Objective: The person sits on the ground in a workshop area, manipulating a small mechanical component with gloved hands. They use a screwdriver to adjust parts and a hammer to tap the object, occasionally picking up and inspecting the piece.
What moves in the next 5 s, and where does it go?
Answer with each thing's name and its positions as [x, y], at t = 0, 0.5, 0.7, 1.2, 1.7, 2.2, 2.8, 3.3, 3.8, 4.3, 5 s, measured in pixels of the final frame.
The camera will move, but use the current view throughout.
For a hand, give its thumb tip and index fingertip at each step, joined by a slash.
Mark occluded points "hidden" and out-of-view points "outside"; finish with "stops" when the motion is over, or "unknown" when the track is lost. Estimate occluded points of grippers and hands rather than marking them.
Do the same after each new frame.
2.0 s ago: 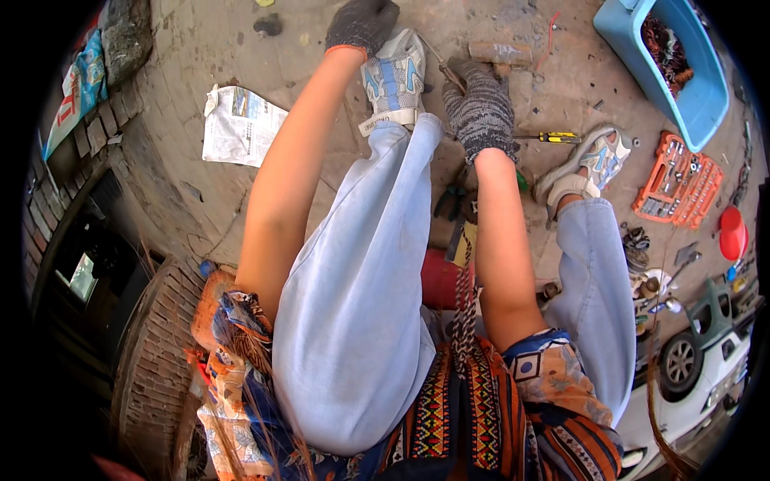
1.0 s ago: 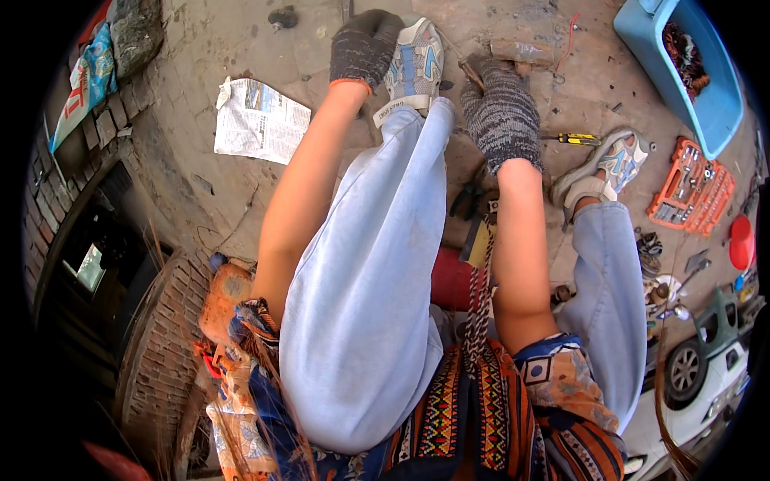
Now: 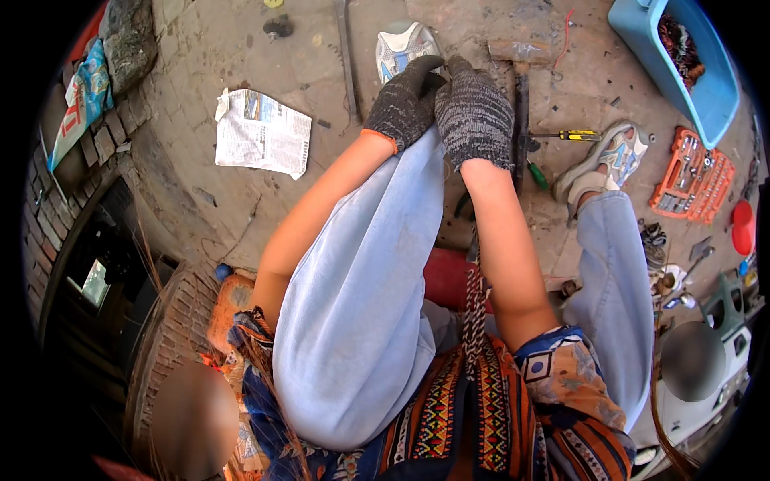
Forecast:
brown-handled screwdriver: hidden hidden hidden [515, 39] [524, 50] [545, 49] [453, 71] [451, 73] [447, 64] [476, 56] [455, 66]
left hand: [445, 89]/[442, 64] [442, 87]/[442, 64] [449, 95]/[448, 59] [432, 11]/[423, 6] [425, 30]/[428, 16] outside [423, 19]/[419, 12] [428, 19]/[422, 11] [423, 50]/[426, 42] [425, 46]/[425, 37] [437, 9]/[425, 3]
right hand: [450, 85]/[458, 69] [455, 84]/[462, 66] [451, 76]/[462, 64] [527, 65]/[538, 48] [521, 63]/[538, 48] [536, 58]/[547, 49] [461, 85]/[465, 73] [457, 81]/[456, 75] [452, 70]/[453, 65] [476, 63]/[482, 59] [465, 60]/[469, 52]

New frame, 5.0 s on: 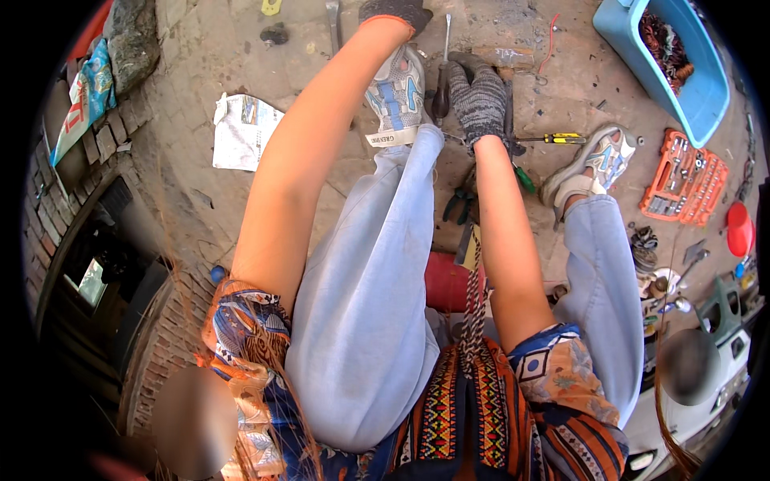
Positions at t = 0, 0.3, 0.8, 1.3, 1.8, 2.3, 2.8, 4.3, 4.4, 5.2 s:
small black plastic component: hidden hidden hidden hidden [439, 39] [435, 55] hidden [254, 120] [232, 139] [457, 429]
curved brass contact strip: hidden hidden hidden [432, 10] [439, 15] [433, 14] hidden hidden hidden [454, 413]
left hand: [427, 17]/[416, 12] [410, 49]/[419, 32] [418, 45]/[426, 32] [417, 14]/[416, 1] [429, 39]/[427, 14] [415, 38]/[421, 34] [324, 103]/[325, 99] [228, 120]/[237, 104] [216, 133]/[227, 114] [451, 427]/[457, 400]
right hand: [453, 66]/[458, 58] [458, 66]/[464, 60] [450, 65]/[456, 59] [460, 47]/[450, 46] [468, 37]/[468, 10] [461, 41]/[449, 34] [336, 128]/[352, 121] [538, 131]/[530, 130] [539, 129]/[530, 125] [461, 434]/[452, 448]

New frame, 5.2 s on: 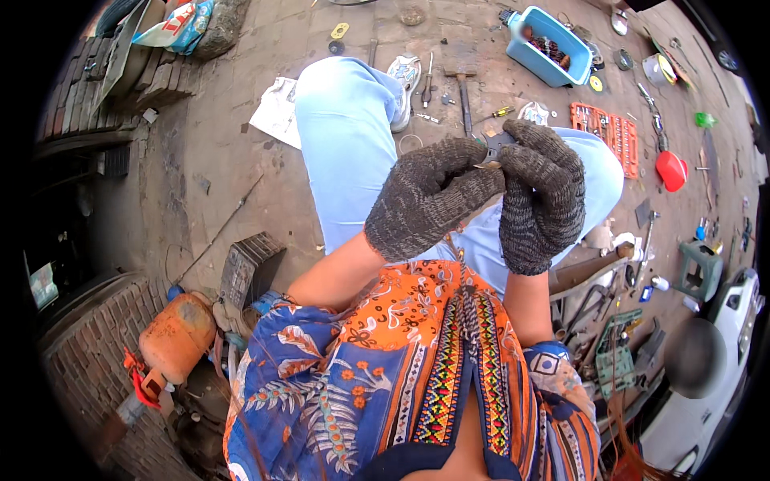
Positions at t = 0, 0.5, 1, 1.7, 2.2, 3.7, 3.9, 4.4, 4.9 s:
gray sandpaper sheet with yellow backing: hidden hidden hidden hidden hidden [462, 132] [513, 93] [483, 71] [507, 86]
small black plastic component: [497, 147] [518, 180] [508, 182] hidden hidden [401, 69] [429, 77] hidden hidden
curved brass contact strip: [487, 166] [497, 171] [507, 176] hidden hidden [391, 59] [421, 66] [548, 106] [531, 84]
left hand: [493, 185]/[484, 175] [500, 200]/[501, 180] [495, 202]/[498, 182] [527, 151]/[523, 148] [489, 150]/[489, 124] [386, 44]/[407, 36] [414, 38]/[447, 53] [489, 68]/[485, 59] [514, 93]/[512, 76]
right hand: [505, 166]/[505, 155] [574, 188]/[560, 149] [505, 172]/[516, 168] [537, 158]/[538, 146] [545, 138]/[535, 132] [476, 142]/[476, 141] [523, 117]/[508, 111] [555, 117]/[549, 115] [535, 100]/[539, 99]

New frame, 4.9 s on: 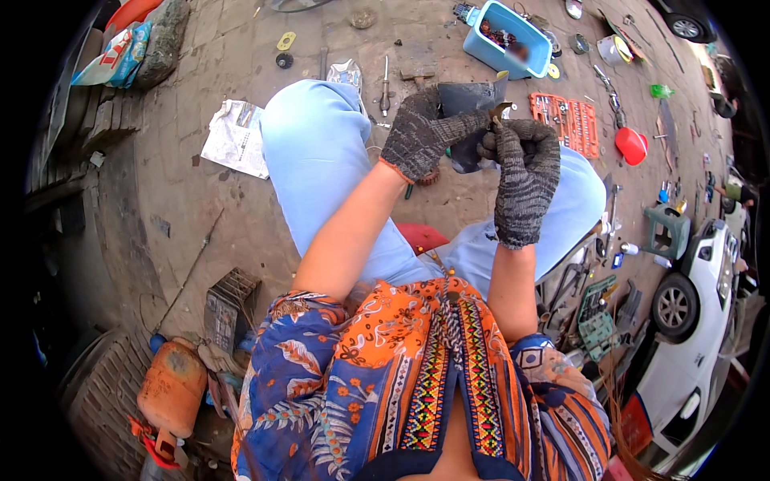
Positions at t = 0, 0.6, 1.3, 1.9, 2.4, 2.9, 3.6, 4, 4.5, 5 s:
gray sandpaper sheet with yellow backing: [470, 120] [475, 122] [474, 124] [482, 125] [487, 135] [475, 135] [485, 137] [482, 134] [478, 133] [474, 130]
curved brass contact strip: [499, 111] [500, 115] [503, 117] [526, 119] [492, 115] [473, 122] [493, 111] [497, 107] hidden hidden
left hand: [478, 123]/[474, 99] [484, 132]/[483, 116] [484, 130]/[485, 111] [476, 119]/[476, 102] [493, 144]/[494, 108] [484, 136]/[483, 101] [487, 139]/[485, 106] [480, 134]/[478, 99] [485, 132]/[480, 101] [478, 130]/[475, 98]
right hand: [506, 132]/[510, 129] [504, 129]/[506, 121] [505, 133]/[519, 116] [541, 127]/[537, 110] [504, 112]/[514, 107] [486, 121]/[498, 117] [502, 122]/[512, 119] [502, 115]/[516, 114] [493, 112]/[507, 111] [501, 107]/[512, 105]

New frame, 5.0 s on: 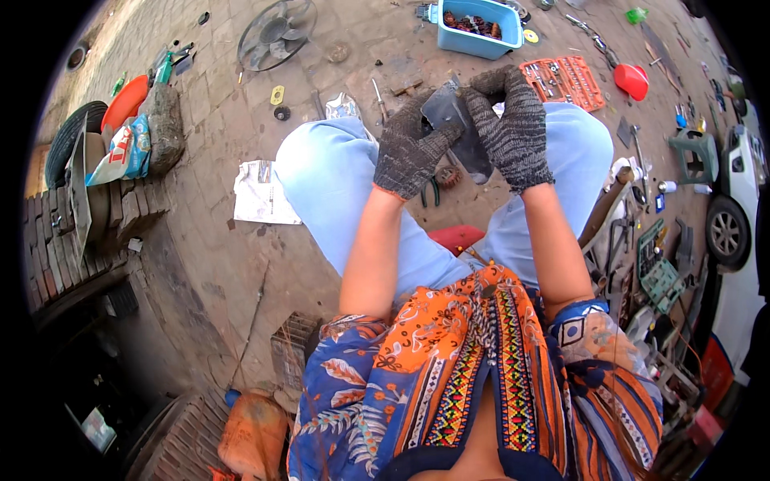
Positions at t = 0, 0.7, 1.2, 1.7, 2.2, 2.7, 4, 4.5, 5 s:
gray sandpaper sheet with yellow backing: [456, 129] [421, 102] [425, 101] [453, 104] [453, 105] [454, 109] [289, 195] [303, 133] [431, 156]
curved brass contact strip: hidden [499, 94] [506, 121] [392, 242] [378, 268] [380, 272] hidden hidden hidden
left hand: [459, 128]/[446, 96] [423, 105]/[406, 88] [427, 106]/[410, 87] [453, 104]/[434, 84] [452, 105]/[439, 86] [453, 108]/[438, 87] [312, 148]/[295, 123] [252, 138]/[263, 126] [411, 121]/[407, 122]
right hand: [471, 97]/[482, 90] [505, 100]/[494, 91] [502, 119]/[492, 102] [397, 246]/[368, 243] [400, 264]/[358, 264] [379, 270]/[371, 269] [344, 22]/[348, 15] [413, 81]/[412, 82] [437, 135]/[435, 128]

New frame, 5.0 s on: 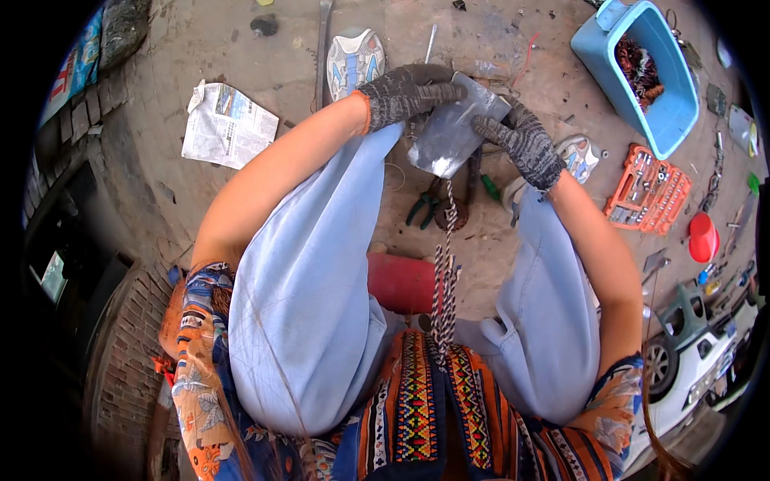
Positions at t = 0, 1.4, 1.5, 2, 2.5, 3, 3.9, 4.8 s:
brown-handled screwdriver: [428, 54] [428, 54] [428, 54] [428, 54] [428, 54] [400, 92] [416, 124] [416, 124]
rusty hammer: [475, 162] [475, 162] [475, 162] [475, 162] [473, 120] [466, 110] [422, 59] [434, 79]
gray sandpaper sheet with yellow backing: [457, 125] [395, 206] [395, 206] [395, 206] [395, 206] [395, 206] hidden hidden
small black plastic component: hidden [468, 81] [458, 82] [413, 43] [399, 46] [391, 48] [391, 48] hidden
left hand: [456, 94]/[451, 81] [453, 82]/[461, 57] [444, 82]/[449, 64] [404, 39]/[403, 34] [401, 54]/[388, 49] [414, 123]/[406, 108] [361, 71]/[356, 60] [339, 63]/[333, 49]
right hand: [480, 124]/[482, 103] [471, 102]/[474, 75] [465, 103]/[466, 80] [461, 147]/[482, 134] [475, 145]/[470, 143] [467, 142]/[469, 149] [452, 83]/[456, 101] [458, 97]/[468, 97]

